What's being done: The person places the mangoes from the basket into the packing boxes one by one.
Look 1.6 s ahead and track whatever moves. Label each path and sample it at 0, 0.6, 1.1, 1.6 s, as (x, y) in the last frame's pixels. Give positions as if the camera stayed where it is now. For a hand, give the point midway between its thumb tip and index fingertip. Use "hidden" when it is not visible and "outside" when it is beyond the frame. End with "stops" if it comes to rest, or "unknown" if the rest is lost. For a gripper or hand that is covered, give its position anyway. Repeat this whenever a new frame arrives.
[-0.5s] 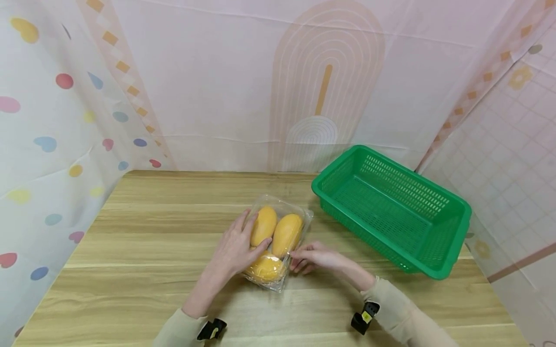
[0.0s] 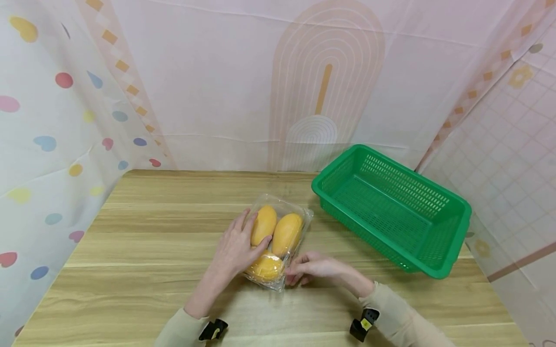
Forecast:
right hand: (273, 275) (262, 287) stops

